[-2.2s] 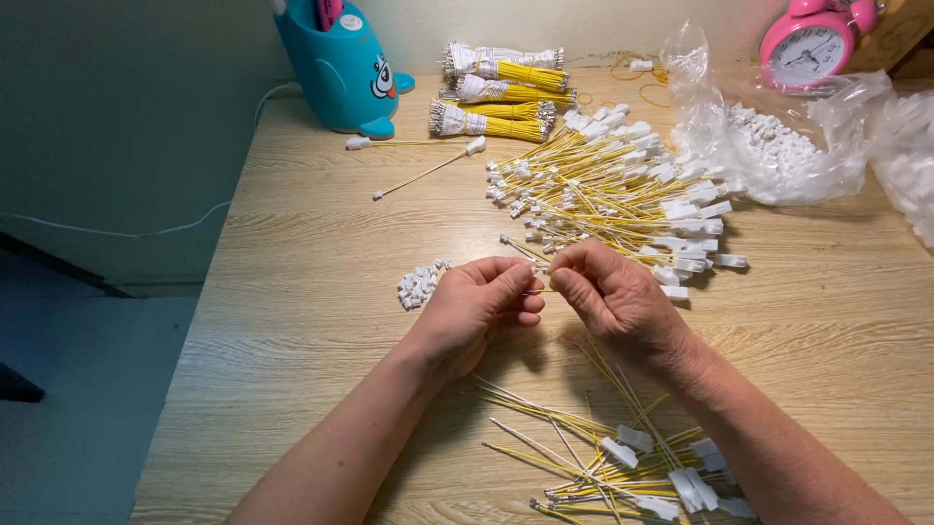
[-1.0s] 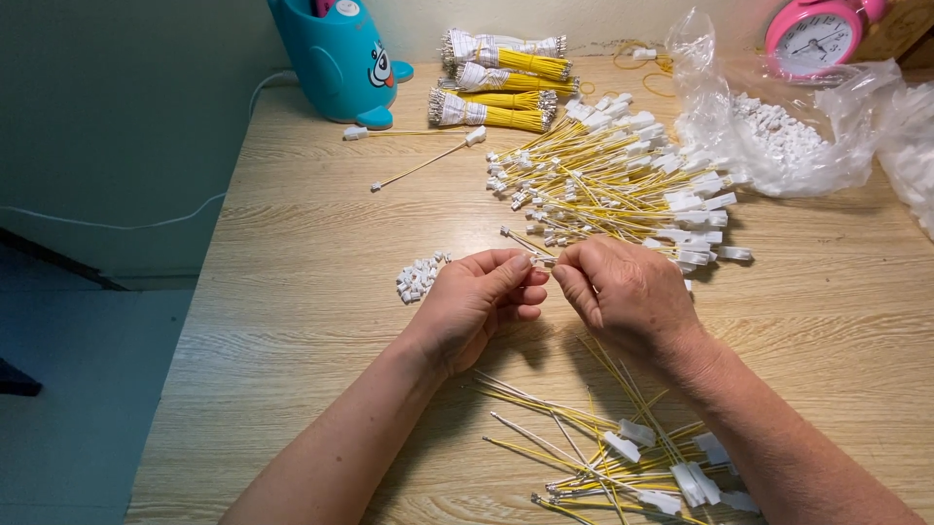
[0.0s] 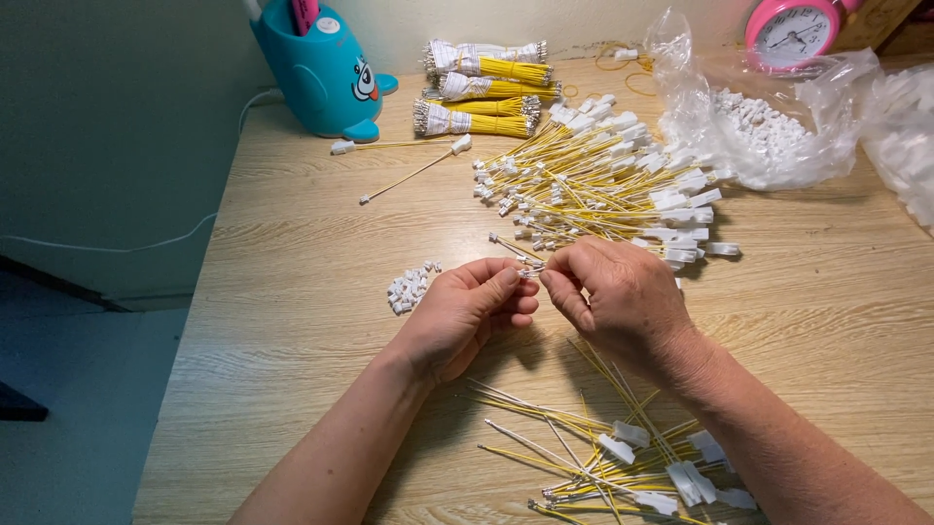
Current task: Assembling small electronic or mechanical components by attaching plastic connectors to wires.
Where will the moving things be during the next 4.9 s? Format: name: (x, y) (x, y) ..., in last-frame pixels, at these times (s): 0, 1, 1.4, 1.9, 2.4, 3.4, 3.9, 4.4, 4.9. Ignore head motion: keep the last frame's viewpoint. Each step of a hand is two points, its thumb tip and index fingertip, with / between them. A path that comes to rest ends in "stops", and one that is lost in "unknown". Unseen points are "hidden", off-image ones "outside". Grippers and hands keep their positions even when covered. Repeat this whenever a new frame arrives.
yellow and white wire pair with white plug: (543, 273) (540, 278) (542, 277) (540, 279) (538, 277) (585, 239) (579, 242) (598, 236) hidden
left hand: (514, 268)/(526, 272) (525, 271)/(533, 277) (524, 270)/(532, 277) (522, 270)/(531, 279) (524, 272)/(531, 278) (489, 246)/(497, 239) (493, 255)/(476, 234) (507, 263)/(504, 237) (505, 267)/(512, 243)
right hand: (547, 271)/(560, 280) (542, 275)/(551, 284) (546, 275)/(554, 280) (547, 275)/(556, 289) (543, 275)/(550, 286) (640, 233)/(633, 211) (654, 252)/(643, 226) (663, 241)/(656, 215) (605, 435)/(612, 419)

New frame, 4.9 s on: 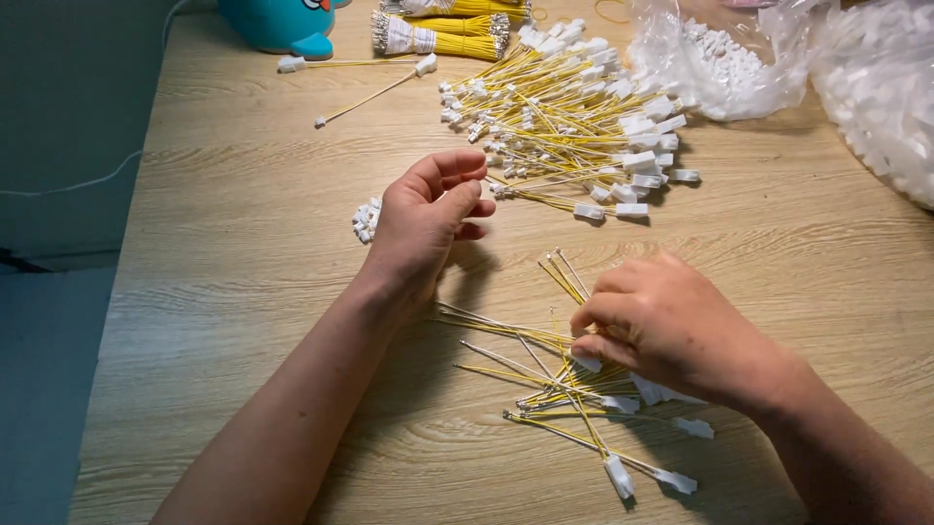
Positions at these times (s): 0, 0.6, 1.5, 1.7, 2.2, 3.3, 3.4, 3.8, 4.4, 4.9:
yellow and white wire pair with white plug: (525, 332) (528, 332) (579, 217) (573, 219) (518, 215) (516, 206) (514, 206) (508, 211) (510, 217) (507, 228)
left hand: (479, 186)/(485, 161) (496, 194)/(505, 180) (510, 208)/(512, 224) (508, 208)/(505, 228) (513, 218)/(515, 228) (494, 197)/(493, 206) (493, 200)/(496, 210) (497, 207)/(501, 217) (500, 223)/(499, 222) (423, 167)/(430, 155)
right hand: (575, 349)/(582, 335) (591, 361)/(595, 342) (653, 237)/(653, 236) (640, 234)/(641, 233) (516, 216)/(513, 223) (526, 209)/(528, 219) (524, 206)/(527, 213) (516, 217)/(513, 215) (518, 216)/(520, 220) (512, 232)/(510, 229)

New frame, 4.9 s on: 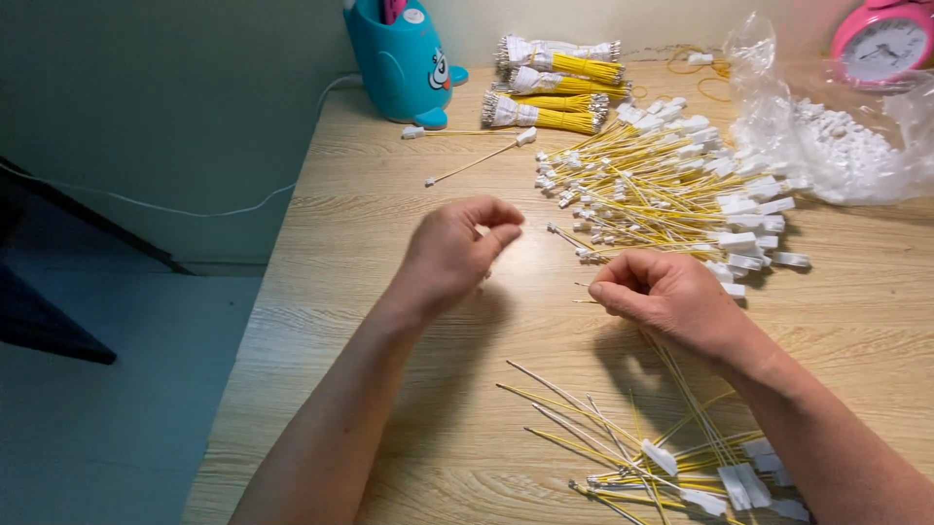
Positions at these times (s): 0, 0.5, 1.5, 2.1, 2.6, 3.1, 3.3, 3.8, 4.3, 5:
yellow and white wire pair with white plug: (590, 293) (586, 297) (599, 295) (604, 295) (604, 297) (613, 302) (616, 304) (614, 297) stops
small white connector housing: hidden hidden (577, 278) (584, 279) (585, 282) (599, 289) (603, 291) (601, 283) stops
left hand: (517, 230)/(524, 219) (497, 250)/(492, 244) (582, 289)/(588, 266) (584, 285)/(590, 264) (585, 285)/(586, 259) (591, 290)/(602, 261) (595, 289)/(608, 266) (598, 282)/(599, 262) (593, 281)/(599, 262) (596, 279)/(600, 276)
right hand: (594, 296)/(593, 294) (596, 298)/(593, 296) (604, 292)/(603, 298) (604, 289)/(607, 298) (608, 291)/(614, 303) (611, 297)/(627, 312) (614, 299)/(624, 312) (611, 292)/(621, 301) stops

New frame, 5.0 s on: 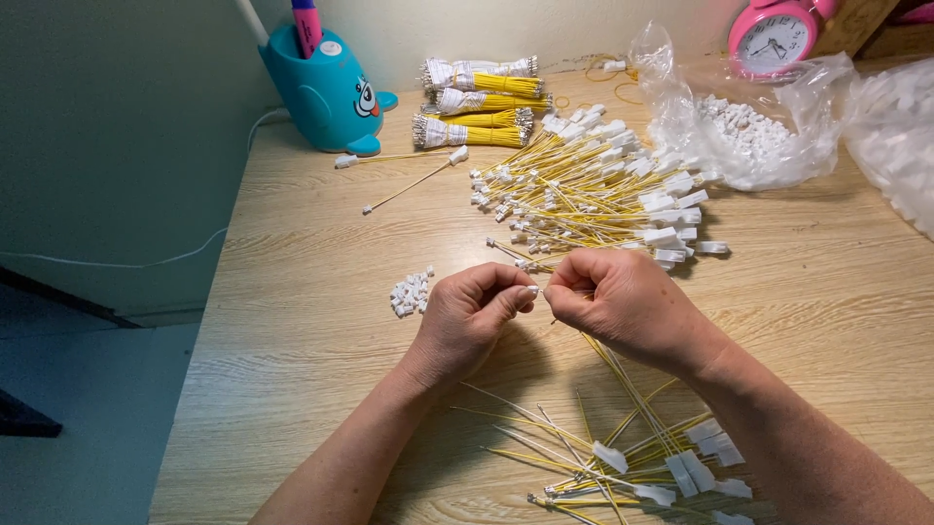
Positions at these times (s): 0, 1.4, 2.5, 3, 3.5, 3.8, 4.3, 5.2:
yellow and white wire pair with white plug: (550, 299) (547, 290) (549, 294) (547, 297) (544, 295) (541, 286) (535, 285) (538, 270)
small white connector housing: (533, 290) (526, 281) (530, 287) (532, 292) (529, 283) (520, 276) stops
left hand: (531, 288)/(535, 283) (526, 281)/(530, 277) (530, 286)/(534, 281) (531, 289)/(536, 284) (529, 283)/(535, 281) (518, 278)/(523, 276) (517, 274)/(521, 271) (519, 270)/(522, 267)
right hand: (547, 294)/(556, 302) (548, 286)/(555, 293) (550, 290)/(559, 298) (549, 291)/(560, 301) (543, 283)/(540, 288) (540, 279)/(540, 280) (536, 290)/(540, 292) (539, 273)/(543, 272)

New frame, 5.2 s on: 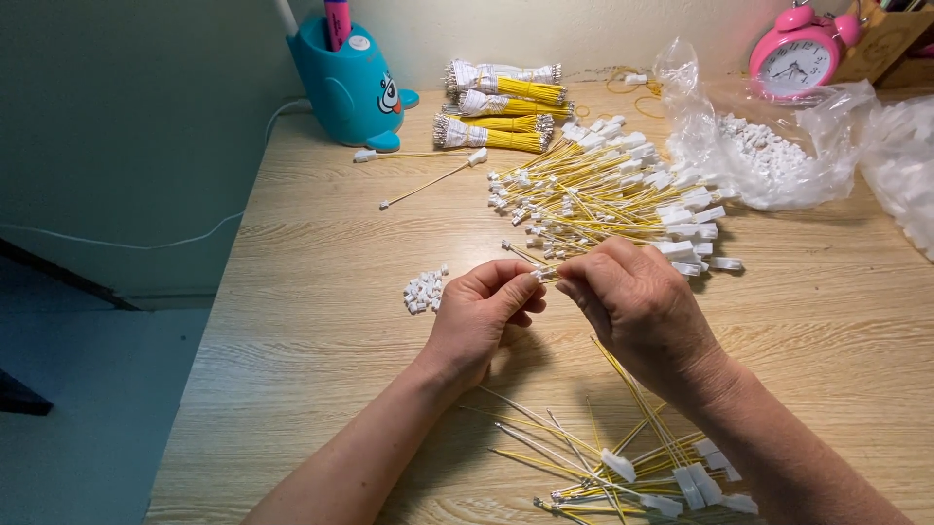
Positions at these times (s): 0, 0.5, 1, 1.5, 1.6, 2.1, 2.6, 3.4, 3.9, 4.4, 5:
yellow and white wire pair with white plug: (558, 277) (557, 276) (557, 277) (560, 278) (560, 278) (563, 283) (559, 284) (574, 277) (585, 275) (580, 255) (592, 255)
small white connector housing: (537, 276) (536, 275) (536, 275) (540, 280) (540, 280) (542, 284) (546, 283) (538, 273) (524, 263) (498, 243) (501, 247)
left hand: (537, 277)/(539, 274) (536, 277)/(538, 275) (537, 277)/(541, 277) (539, 281)/(542, 278) (539, 281)/(543, 278) (542, 286)/(543, 281) (546, 284)/(549, 280) (539, 273)/(541, 258) (520, 260)/(520, 248) (487, 238)/(488, 226) (489, 246)/(473, 233)
right hand: (561, 280)/(564, 279) (559, 278)/(564, 281) (562, 275)/(570, 278) (562, 279)/(572, 285) (560, 281)/(573, 288) (566, 281)/(579, 291) (556, 282)/(572, 292) (567, 283)/(570, 283) (583, 283)/(576, 266) (610, 266)/(597, 259) (637, 269)/(626, 222)

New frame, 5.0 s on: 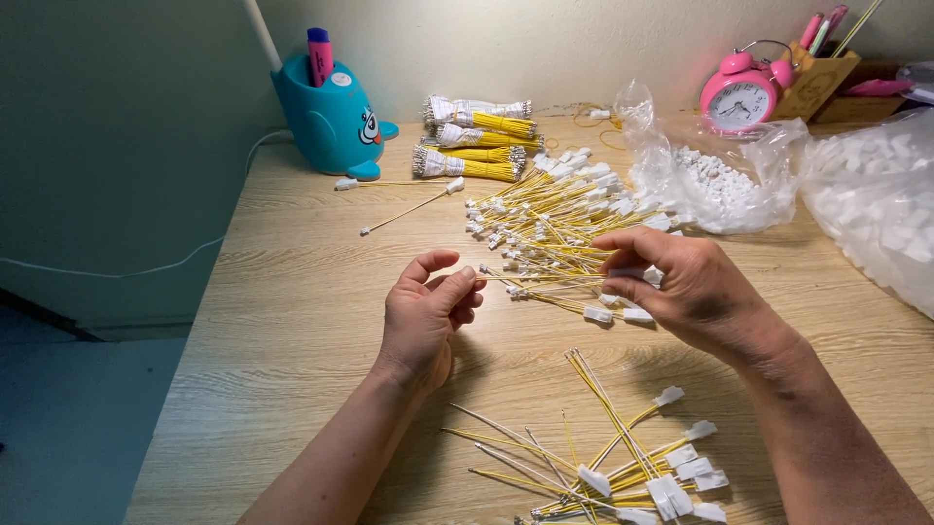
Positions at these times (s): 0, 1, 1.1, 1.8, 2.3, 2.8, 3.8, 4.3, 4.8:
yellow and white wire pair with white plug: (528, 448) (528, 448) (528, 448) (528, 448) (528, 448) (531, 446) (556, 325) (545, 330) (521, 327)
left hand: (470, 271)/(455, 259) (473, 271)/(458, 256) (474, 273)/(459, 257) (487, 276)/(476, 260) (487, 285)/(488, 258) (503, 288)/(506, 276) (500, 321)/(505, 327) (507, 333)/(518, 327) (514, 329)/(516, 300)
right hand: (609, 290)/(597, 247) (617, 274)/(606, 266) (618, 275)/(613, 265) (641, 277)/(627, 279) (626, 352)/(632, 348) (573, 490)/(597, 462) (604, 330)/(618, 319) (551, 334)/(561, 316) (529, 326)/(523, 331)

